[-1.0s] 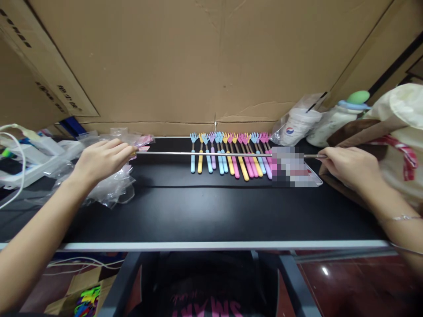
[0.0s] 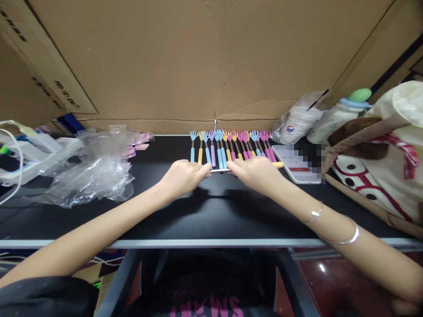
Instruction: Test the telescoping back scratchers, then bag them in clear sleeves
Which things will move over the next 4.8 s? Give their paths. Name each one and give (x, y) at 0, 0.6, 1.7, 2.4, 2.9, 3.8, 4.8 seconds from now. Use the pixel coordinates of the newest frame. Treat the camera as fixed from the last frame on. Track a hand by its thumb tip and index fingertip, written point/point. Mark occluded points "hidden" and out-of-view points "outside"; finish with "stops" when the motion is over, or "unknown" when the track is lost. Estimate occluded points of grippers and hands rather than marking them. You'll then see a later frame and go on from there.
yellow telescoping back scratcher: (228, 170) (229, 167) (230, 150) (231, 153) (230, 157) (230, 170) (235, 154)
left hand: (210, 171)/(201, 174) (206, 166)/(195, 169) (120, 144)/(112, 152) (125, 148)/(120, 153) (153, 154)/(146, 155) (218, 169)/(206, 172) (124, 148)/(113, 156)
right hand: (236, 165)/(234, 170) (235, 167)/(242, 167) (322, 154)/(328, 156) (322, 156)/(325, 159) (294, 159)/(300, 163) (236, 170)/(248, 173) (330, 161)/(343, 164)

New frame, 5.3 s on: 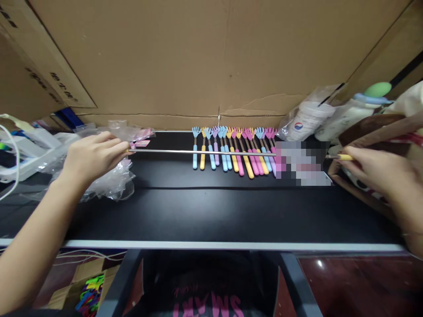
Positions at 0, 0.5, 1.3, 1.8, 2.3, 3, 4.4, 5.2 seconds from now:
yellow telescoping back scratcher: (241, 153) (238, 169) (232, 176) (240, 168) (243, 158) (244, 152) (247, 154) (241, 160)
left hand: (129, 148)/(118, 154) (197, 166)/(180, 168) (226, 177)/(213, 175) (209, 166)/(197, 167) (151, 152)/(142, 153) (135, 147)/(125, 151) (125, 141)/(132, 140) (145, 146)/(151, 150)
right hand: (341, 166)/(347, 165) (267, 168)/(276, 171) (231, 176)/(236, 175) (254, 168)/(259, 169) (323, 159)/(325, 161) (337, 156)/(341, 159) (334, 158)/(342, 159) (308, 161)/(320, 168)

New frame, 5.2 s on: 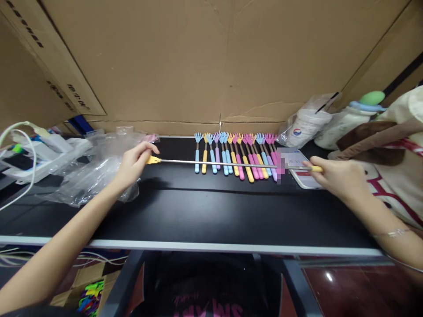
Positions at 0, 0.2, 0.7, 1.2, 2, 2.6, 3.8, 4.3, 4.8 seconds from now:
yellow telescoping back scratcher: (241, 165) (238, 172) (235, 171) (231, 157) (231, 156) (231, 157) (233, 170) (234, 176) (235, 174)
left hand: (150, 151)/(156, 154) (174, 161)/(179, 167) (188, 164)/(189, 160) (190, 150)/(189, 154) (189, 151)/(185, 154) (192, 152)/(184, 155) (208, 171)/(206, 173) (209, 176)/(209, 177) (212, 176)/(210, 177)
right hand: (306, 165)/(318, 172) (282, 171)/(289, 175) (269, 174)/(275, 174) (285, 153)/(287, 157) (278, 154)/(280, 154) (276, 154)/(277, 159) (256, 173)/(258, 174) (253, 177)/(255, 182) (253, 174)/(255, 180)

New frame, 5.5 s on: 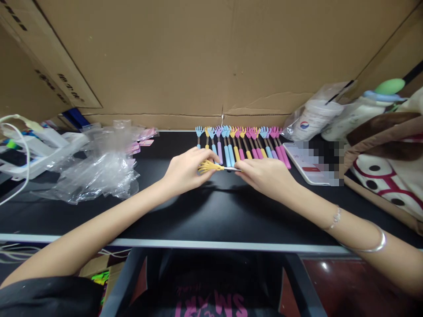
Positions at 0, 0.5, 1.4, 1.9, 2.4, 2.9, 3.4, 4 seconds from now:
yellow telescoping back scratcher: (235, 169) (235, 173) (245, 165) (245, 161) (245, 160) (240, 159) (237, 163) (243, 174)
left hand: (215, 168)/(215, 164) (218, 172)/(215, 173) (190, 164)/(185, 164) (176, 159)/(172, 159) (149, 159)/(144, 158) (146, 158)/(141, 156) (151, 160)/(155, 157) (217, 176)/(211, 175)
right hand: (238, 170)/(240, 171) (236, 174)/(244, 174) (281, 167)/(285, 166) (293, 164)/(297, 163) (330, 163)/(329, 160) (320, 165)/(321, 159) (299, 166)/(303, 162) (251, 169)/(246, 168)

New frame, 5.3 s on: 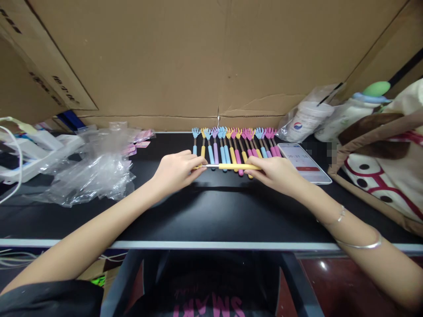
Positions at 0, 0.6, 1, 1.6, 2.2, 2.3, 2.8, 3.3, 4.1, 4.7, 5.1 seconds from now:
yellow telescoping back scratcher: (225, 166) (230, 179) (229, 185) (240, 155) (244, 157) (243, 157) (245, 151) (243, 149) (244, 154) (243, 158) (239, 162)
left hand: (205, 166)/(202, 166) (214, 180)/(212, 180) (223, 187)/(215, 184) (175, 156)/(167, 156) (159, 158)/(155, 158) (159, 158)/(155, 157) (148, 151)/(144, 150) (140, 151)/(133, 151) (143, 156)/(142, 154) (154, 160)/(154, 157) (165, 167)/(165, 164)
right hand: (245, 170)/(249, 170) (233, 182)/(234, 178) (224, 187)/(232, 184) (291, 155)/(295, 154) (314, 158)/(315, 156) (316, 158)/(316, 155) (331, 152)/(331, 150) (336, 152)/(336, 149) (338, 155)/(336, 154) (322, 158)/(319, 158) (300, 161)/(300, 161)

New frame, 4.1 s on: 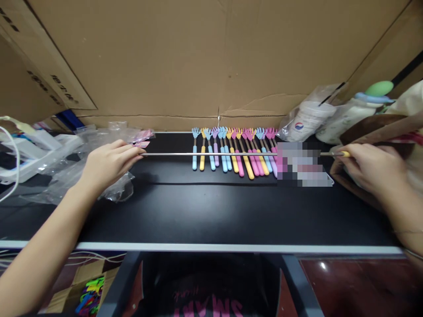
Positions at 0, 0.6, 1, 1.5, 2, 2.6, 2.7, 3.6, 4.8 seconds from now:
yellow telescoping back scratcher: (245, 154) (244, 158) (240, 163) (239, 160) (231, 156) (225, 133) (225, 134) (226, 149) (232, 161)
left hand: (142, 156)/(141, 154) (153, 160)/(153, 157) (164, 168)/(164, 165) (159, 160)/(157, 157) (144, 148)/(147, 149) (137, 126)/(132, 123) (138, 128)/(134, 124) (142, 142)/(136, 138) (179, 167)/(173, 159)
right hand: (339, 156)/(338, 155) (323, 159)/(321, 159) (301, 161)/(302, 162) (307, 162)/(308, 163) (306, 164)/(314, 159) (326, 119)/(322, 132) (324, 121)/(320, 133) (324, 139)/(325, 147) (284, 156)/(288, 158)

